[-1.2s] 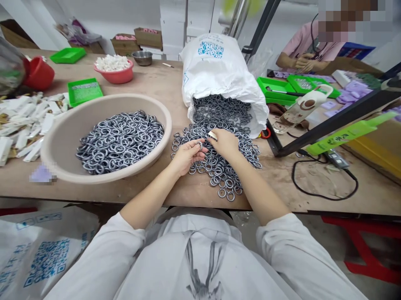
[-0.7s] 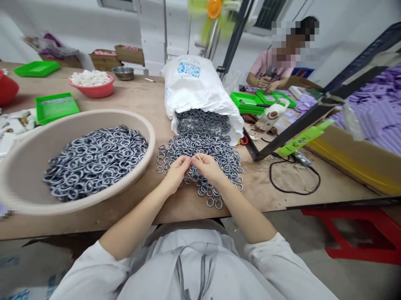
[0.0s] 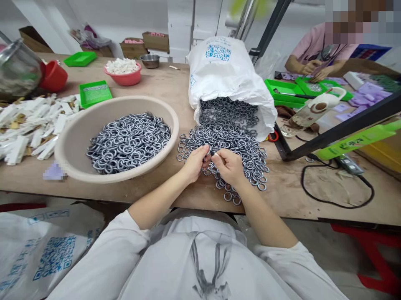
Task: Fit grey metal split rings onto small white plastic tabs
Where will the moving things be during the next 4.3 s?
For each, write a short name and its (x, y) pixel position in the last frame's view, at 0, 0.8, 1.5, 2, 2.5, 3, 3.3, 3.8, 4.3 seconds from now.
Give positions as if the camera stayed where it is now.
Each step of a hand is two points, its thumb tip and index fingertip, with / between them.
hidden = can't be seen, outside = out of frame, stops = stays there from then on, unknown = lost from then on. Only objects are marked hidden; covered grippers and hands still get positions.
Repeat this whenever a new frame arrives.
small white plastic tab: (216, 154) (227, 141) (221, 145) (220, 149) (218, 152) (219, 153) (220, 152) (219, 144) (210, 155)
left hand: (212, 144)/(207, 155) (216, 150)/(211, 159) (208, 141)/(208, 149) (214, 145)/(208, 152) (216, 149)/(206, 157) (218, 151)/(208, 159) (218, 149)/(208, 159) (214, 145)/(208, 157) (208, 142)/(205, 155)
right hand: (213, 155)/(216, 162) (216, 141)/(220, 149) (213, 145)/(214, 150) (208, 151)/(210, 148) (206, 150)/(211, 152) (208, 151)/(211, 152) (210, 148)/(213, 154) (213, 144)/(213, 152) (205, 156)/(210, 163)

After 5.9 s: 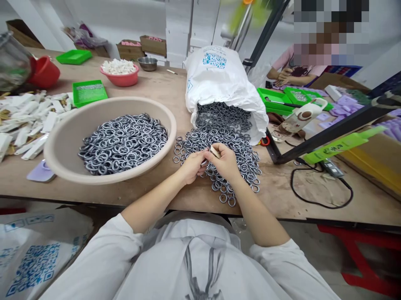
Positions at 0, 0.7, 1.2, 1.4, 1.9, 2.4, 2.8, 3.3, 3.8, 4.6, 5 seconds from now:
small white plastic tab: (215, 152) (210, 155) (221, 144) (221, 147) (206, 143) (217, 143) (220, 145) (213, 151) (213, 149) (207, 154) (208, 153)
bunch of grey rings: (204, 163) (202, 160) (200, 162) (203, 161) (193, 155) (192, 156) (189, 155) (200, 156) stops
left hand: (212, 147)/(207, 158) (207, 145)/(202, 161) (209, 149)/(203, 162) (210, 149)/(205, 162) (197, 146)/(200, 145) (199, 145)/(199, 146) (197, 141)/(194, 145) (206, 144)/(202, 152) (208, 145)/(203, 154) (206, 144)/(201, 154) (210, 147)/(202, 157)
right hand: (204, 152)/(207, 151) (207, 156)/(209, 165) (219, 143)/(223, 156) (215, 146)/(215, 151) (206, 143)/(208, 146) (213, 145)/(215, 150) (215, 147)/(216, 150) (204, 153)/(207, 153) (202, 155)/(202, 147) (202, 156)/(207, 162) (207, 150)/(212, 159)

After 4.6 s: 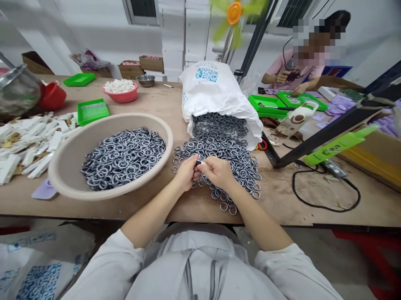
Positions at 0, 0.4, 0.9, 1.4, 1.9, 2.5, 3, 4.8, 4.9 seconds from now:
small white plastic tab: (204, 163) (205, 162) (209, 143) (209, 144) (210, 157) (204, 161) (216, 149) (217, 153) (219, 153)
left hand: (202, 154)/(198, 163) (205, 157)/(199, 166) (204, 156)/(203, 163) (196, 153)/(198, 158) (204, 156)/(202, 161) (201, 154)/(197, 162) (206, 158)/(201, 168) (206, 157)/(204, 158) (205, 156)/(204, 160)
right hand: (199, 165)/(205, 170) (204, 160)/(210, 168) (200, 147)/(203, 149) (201, 147)/(203, 148) (199, 161)/(199, 156) (200, 163)/(203, 169) (210, 150)/(211, 158) (206, 154)/(204, 154) (206, 153)/(204, 152)

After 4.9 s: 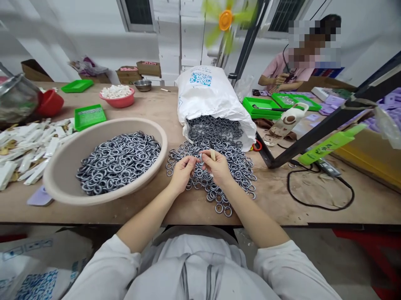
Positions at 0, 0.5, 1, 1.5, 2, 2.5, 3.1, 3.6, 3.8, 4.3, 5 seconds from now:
small white plastic tab: (212, 155) (206, 158) (202, 164) (211, 152) (199, 148) (203, 157) (206, 160) (201, 166) (208, 155) stops
bunch of grey rings: (190, 167) (194, 171) (193, 170) (195, 174) (190, 172) (193, 170) (192, 173) (193, 173) (196, 179) (183, 166) (194, 173)
left hand: (199, 158)/(199, 162) (201, 161)/(201, 166) (198, 159)/(194, 167) (203, 164)/(199, 173) (198, 162)/(201, 160) (197, 156)/(198, 162) (199, 158)/(197, 166) (199, 160)/(195, 166) (205, 166)/(200, 172) (186, 156)/(188, 152) (203, 160)/(200, 167)
right hand: (200, 156)/(199, 155) (198, 160)/(195, 160) (198, 166)/(204, 173) (204, 157)/(205, 161) (198, 149)/(199, 149) (199, 158)/(203, 163) (199, 162)/(200, 164) (197, 168)/(202, 174) (207, 157)/(210, 165) (200, 160)/(204, 159) (199, 157)/(201, 161)

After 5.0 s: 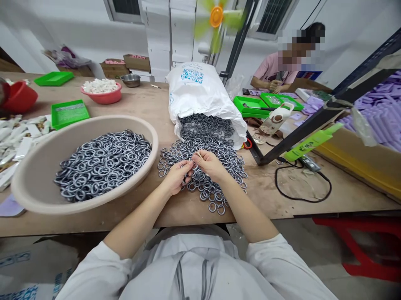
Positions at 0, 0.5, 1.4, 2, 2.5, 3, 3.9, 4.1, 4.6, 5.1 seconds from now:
small white plastic tab: (199, 155) (196, 160) (197, 158) (219, 148) (215, 149) (212, 151) (200, 157) (199, 159) (202, 155) (193, 163)
left hand: (196, 160)/(192, 167) (189, 156)/(186, 165) (195, 161)/(190, 168) unknown
right hand: (192, 157)/(193, 161) (188, 160)/(193, 166) (188, 158)/(193, 162) (217, 150)/(219, 150) (212, 149)/(213, 151) (207, 150)/(209, 154) (190, 159)/(193, 162) (189, 160)/(190, 162) (195, 155)/(194, 161) (188, 166)/(195, 173)

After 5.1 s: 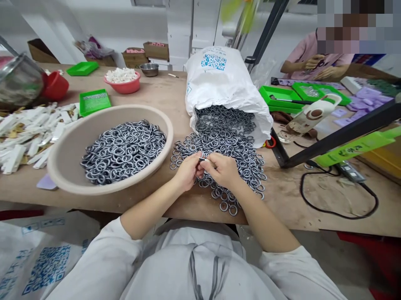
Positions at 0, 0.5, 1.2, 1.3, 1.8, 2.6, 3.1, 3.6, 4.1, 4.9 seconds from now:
small white plastic tab: (207, 158) (222, 143) (215, 154) (212, 155) (210, 151) (223, 140) (215, 144) (212, 154) (205, 158) (211, 137)
bunch of grey rings: (202, 158) (206, 165) (199, 156) (199, 155) (198, 158) (200, 160) (194, 162) (202, 162) (200, 160) (191, 160)
left hand: (205, 151)/(200, 162) (212, 160)/(211, 165) (199, 148)/(201, 157) (199, 148)/(200, 158) (199, 147)/(198, 160) (202, 149)/(200, 163) (194, 149)/(200, 154) (207, 151)/(203, 161) (204, 151)/(199, 160) (195, 149)/(196, 152)
right hand: (202, 162)/(208, 169) (216, 141)/(220, 148) (201, 153)/(205, 156) (200, 154)/(206, 155) (203, 155)/(205, 159) (217, 139)/(220, 150) (206, 146)/(207, 150) (202, 154)/(203, 153) (200, 160)/(208, 168) (207, 141)/(209, 141)

